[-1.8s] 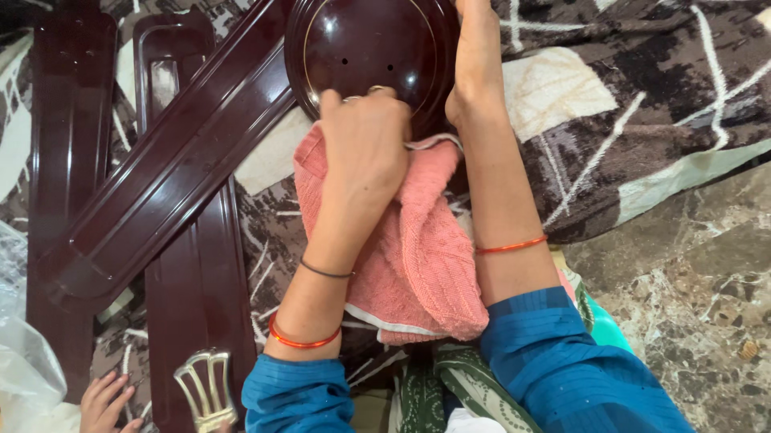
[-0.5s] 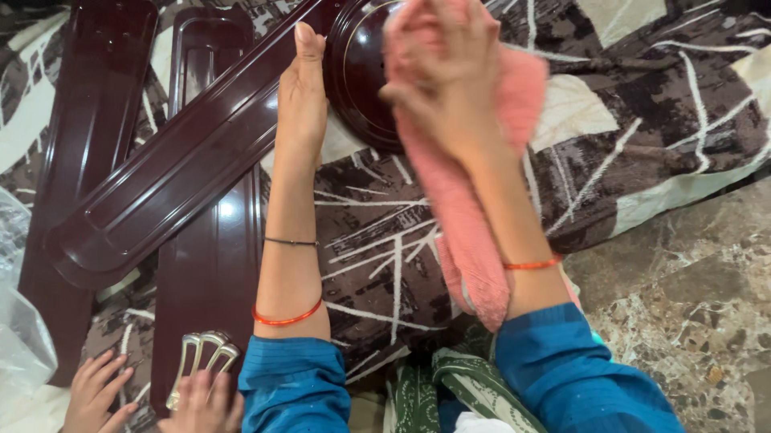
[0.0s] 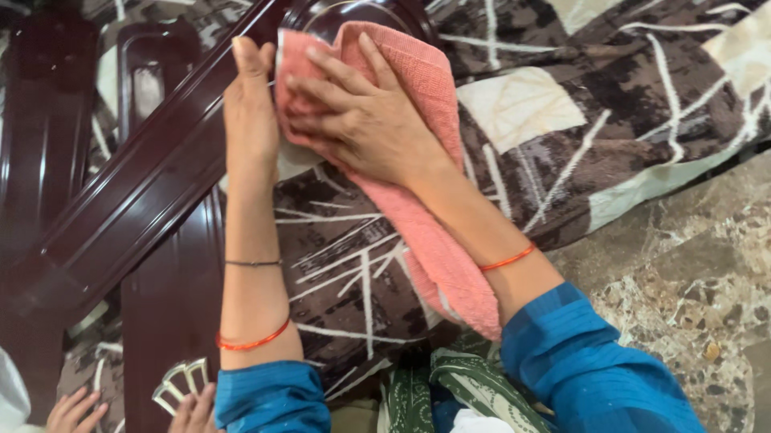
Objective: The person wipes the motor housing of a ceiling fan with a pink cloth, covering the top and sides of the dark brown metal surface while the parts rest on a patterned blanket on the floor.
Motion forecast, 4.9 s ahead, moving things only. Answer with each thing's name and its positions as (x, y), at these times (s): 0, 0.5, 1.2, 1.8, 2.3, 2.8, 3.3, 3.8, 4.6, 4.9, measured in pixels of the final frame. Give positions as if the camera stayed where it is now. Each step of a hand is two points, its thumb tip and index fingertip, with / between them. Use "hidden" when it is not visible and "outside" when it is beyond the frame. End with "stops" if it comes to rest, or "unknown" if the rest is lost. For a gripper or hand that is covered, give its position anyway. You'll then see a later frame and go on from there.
round dark brown fan motor housing: (359, 66) (351, 67) (339, 76) (349, 105) (386, 133) (375, 151) (378, 141) (366, 152) (357, 147) (364, 127)
pink cloth: (398, 168) (405, 161) (404, 159) (425, 167) (459, 186) (445, 197) (453, 185) (441, 194) (435, 197) (448, 186)
left hand: (237, 48)/(277, 47) (224, 50)/(268, 50) (243, 43)/(289, 73) (380, 126)/(308, 46) (413, 171)/(356, 65) (389, 181)/(363, 82) (404, 187)/(349, 49) (397, 182)/(361, 62) (392, 180)/(349, 59) (371, 178)/(324, 55)
right hand: (314, 141)/(302, 113) (319, 84)/(311, 38) (327, 35)/(333, 0) (328, 43)/(320, 34) (412, 137)/(418, 91) (353, 196)/(383, 132) (422, 153)/(418, 97) (372, 189)/(385, 123) (374, 168)/(400, 102) (406, 121)/(427, 95)

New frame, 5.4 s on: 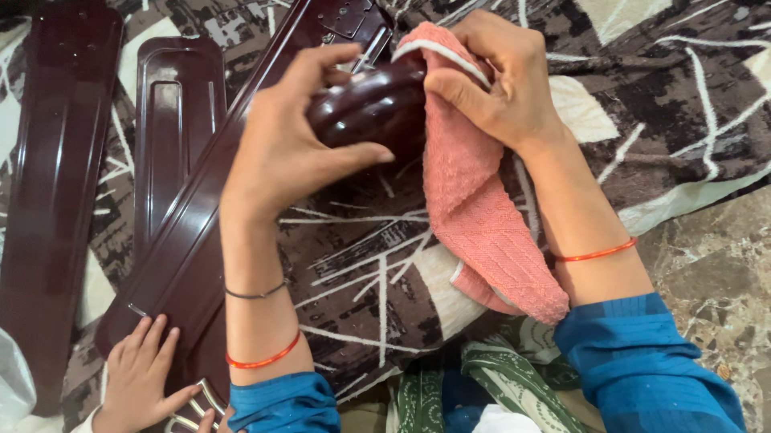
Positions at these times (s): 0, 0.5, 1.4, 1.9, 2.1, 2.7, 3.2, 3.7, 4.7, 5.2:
round dark brown fan motor housing: (385, 114) (374, 106) (372, 111) (343, 112) (367, 115) (354, 137) (362, 115) (355, 111) (352, 113) (344, 103)
pink cloth: (472, 186) (470, 177) (467, 188) (469, 200) (473, 197) (457, 203) (469, 210) (453, 207) (454, 207) (472, 195)
left hand: (387, 158)/(353, 47) (381, 153)/(348, 57) (378, 146)/(345, 82) (347, 134)/(294, 92) (372, 153)/(320, 70) (385, 167)/(372, 78) (370, 155)/(286, 1) (380, 140)/(343, 39) (334, 113)/(346, 61) (281, 78)/(300, 51)
right hand: (424, 81)/(445, 59) (421, 74)/(432, 66) (408, 88)/(415, 55) (422, 63)/(413, 63) (418, 89)/(422, 58) (372, 166)/(370, 135) (441, 72)/(463, 88) (377, 140)/(373, 90) (376, 127)/(377, 88) (421, 64)/(413, 45)

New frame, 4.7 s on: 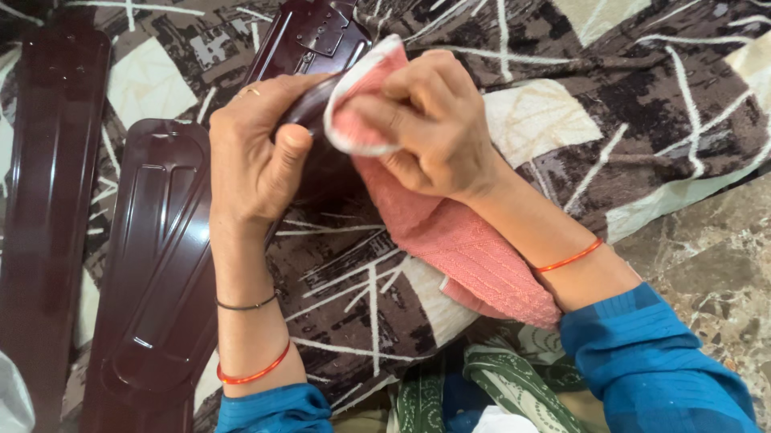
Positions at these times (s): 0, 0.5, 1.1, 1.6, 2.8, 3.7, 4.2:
round dark brown fan motor housing: (325, 130) (322, 117) (306, 138) (303, 139) (319, 150) (334, 111) (323, 105)
pink cloth: (434, 216) (457, 201) (436, 221) (430, 214) (412, 223) (469, 202) (417, 198)
left hand: (300, 134)/(320, 77) (254, 97)/(277, 67) (320, 181)/(250, 99) (316, 165)/(254, 105) (367, 165)/(346, 88) (339, 145)/(299, 63) (260, 106)/(292, 60)
right hand: (352, 141)/(352, 102) (399, 74)/(391, 56) (341, 146)/(332, 115) (354, 152)/(379, 92) (323, 176)/(329, 143) (420, 99)/(456, 108) (317, 200)/(277, 150)

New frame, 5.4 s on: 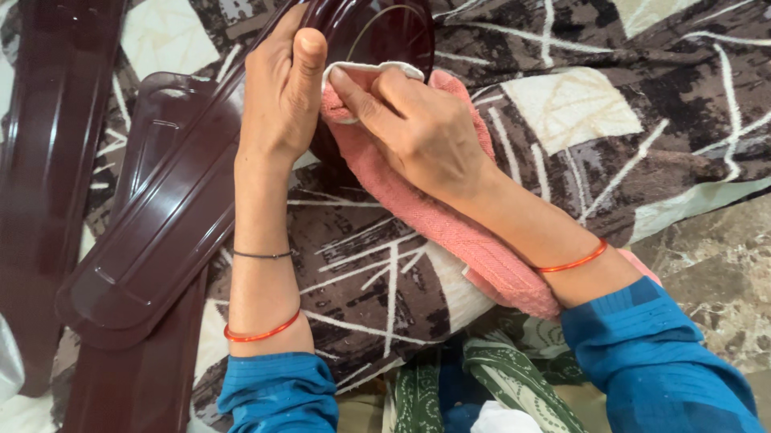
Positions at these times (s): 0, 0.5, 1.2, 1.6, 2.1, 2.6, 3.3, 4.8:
round dark brown fan motor housing: (367, 72) (365, 74) (364, 76) (368, 68) (367, 77) (320, 115) (325, 142) (477, 173)
pink cloth: (428, 204) (441, 218) (475, 215) (443, 202) (484, 183) (420, 223) (467, 222) (479, 322)
left hand: (313, 41)/outside (331, 33)/(327, 8) (313, 28)/outside (320, 24)/(322, 5) (322, 58)/(337, 21) (195, 6)/(260, 1) (197, 22)/(296, 24) (434, 244)/(426, 7)
right hand: (368, 116)/(336, 79) (357, 176)/(367, 170) (438, 92)/(432, 99) (362, 146)/(344, 129) (439, 24)/(432, 27) (358, 174)/(379, 109) (360, 280)/(347, 256) (452, 192)/(443, 179)

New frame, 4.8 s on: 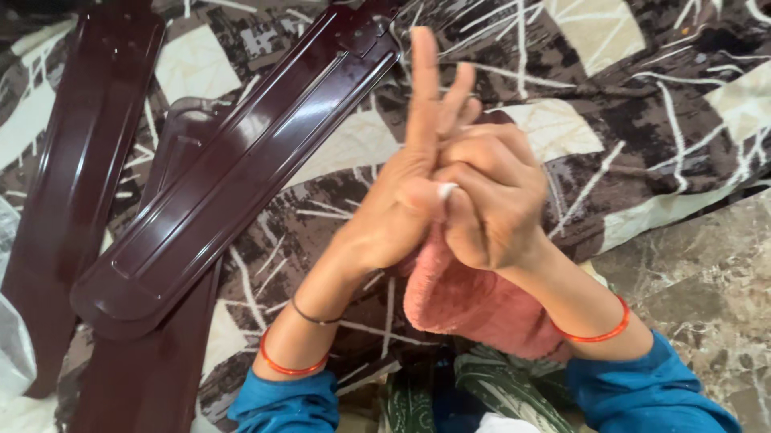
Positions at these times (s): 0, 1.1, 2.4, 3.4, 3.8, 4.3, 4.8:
round dark brown fan motor housing: (464, 162) (456, 160) (464, 143) (402, 170) (377, 181) (401, 158) (400, 153)
pink cloth: (470, 295) (512, 234) (464, 269) (460, 261) (457, 260) (447, 286) (482, 285)
left hand: (432, 205)/(424, 43) (396, 220)/(444, 111) (434, 208)/(447, 128) (410, 237)/(420, 162) (355, 224)/(396, 115) (367, 215)/(398, 108) (354, 213)/(397, 100)
right hand: (445, 184)/(437, 177) (528, 69)/(503, 83) (397, 165)/(400, 155) (406, 140)/(420, 117) (396, 164)/(401, 146) (371, 246)/(378, 235) (434, 291)/(445, 293)

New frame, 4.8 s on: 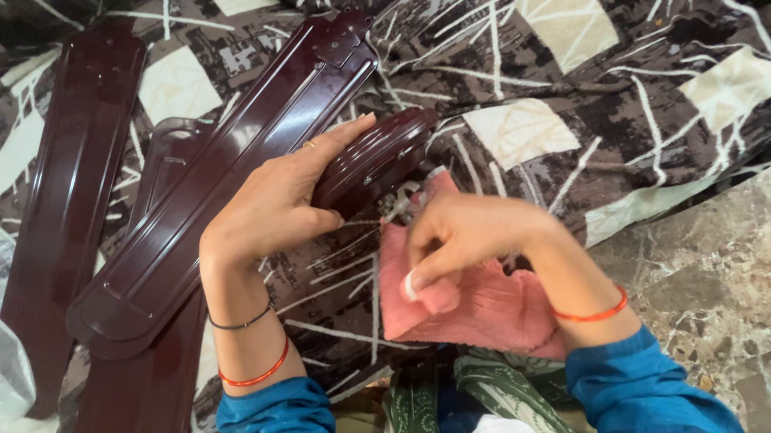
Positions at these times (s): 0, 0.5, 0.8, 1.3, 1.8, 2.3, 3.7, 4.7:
round dark brown fan motor housing: (376, 162) (340, 149) (375, 187) (370, 176) (367, 177) (365, 179) (359, 184) (370, 165)
pink cloth: (464, 289) (460, 270) (452, 265) (462, 266) (445, 267) (459, 264) (446, 273) (451, 275)
left hand: (334, 223)/(369, 110) (297, 209)/(323, 100) (330, 222)/(381, 137) (329, 211)/(378, 133) (347, 212)/(371, 151) (323, 214)/(379, 133) (387, 188)/(379, 151) (431, 161)/(351, 83)
right hand: (417, 296)/(429, 297) (454, 162)/(448, 191) (387, 143)/(391, 133) (433, 162)/(431, 139) (348, 225)/(322, 206) (434, 176)/(430, 149) (399, 171)/(383, 136) (402, 174)/(394, 121)

